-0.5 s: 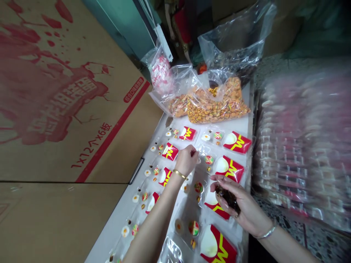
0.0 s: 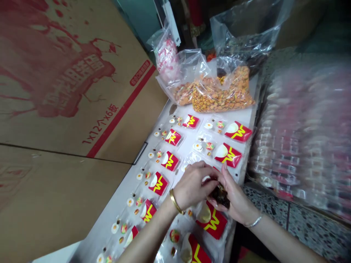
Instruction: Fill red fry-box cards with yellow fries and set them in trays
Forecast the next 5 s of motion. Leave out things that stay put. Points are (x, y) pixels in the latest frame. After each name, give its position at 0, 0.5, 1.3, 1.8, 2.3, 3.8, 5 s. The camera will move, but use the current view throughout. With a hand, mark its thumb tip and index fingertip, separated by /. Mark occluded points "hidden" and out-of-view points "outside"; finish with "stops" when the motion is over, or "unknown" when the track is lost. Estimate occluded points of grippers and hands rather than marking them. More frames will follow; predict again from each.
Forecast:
handful of small dark brown toy pieces: (220, 195) (217, 222) (219, 208) (222, 215) outside outside outside
left hand: (218, 182)/(222, 181) (176, 172)/(177, 172) (199, 151)/(201, 149) (198, 163)/(200, 160) (200, 235)/(200, 237) (201, 253)/(201, 246) outside
right hand: (222, 167)/(203, 174) (208, 206)/(202, 206) (211, 192)/(206, 192) (219, 190)/(207, 194) (205, 240)/(194, 237) (209, 237)/(191, 229) outside

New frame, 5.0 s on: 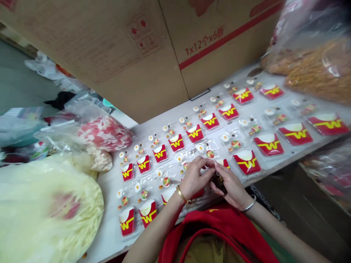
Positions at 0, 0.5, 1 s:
handful of small dark brown toy pieces: (219, 182) (206, 185) (202, 184)
left hand: (213, 169)/(216, 168) (182, 160)/(183, 160) (195, 171)/(199, 170)
right hand: (216, 164)/(206, 164) (201, 169)/(195, 168) (203, 162)/(190, 163)

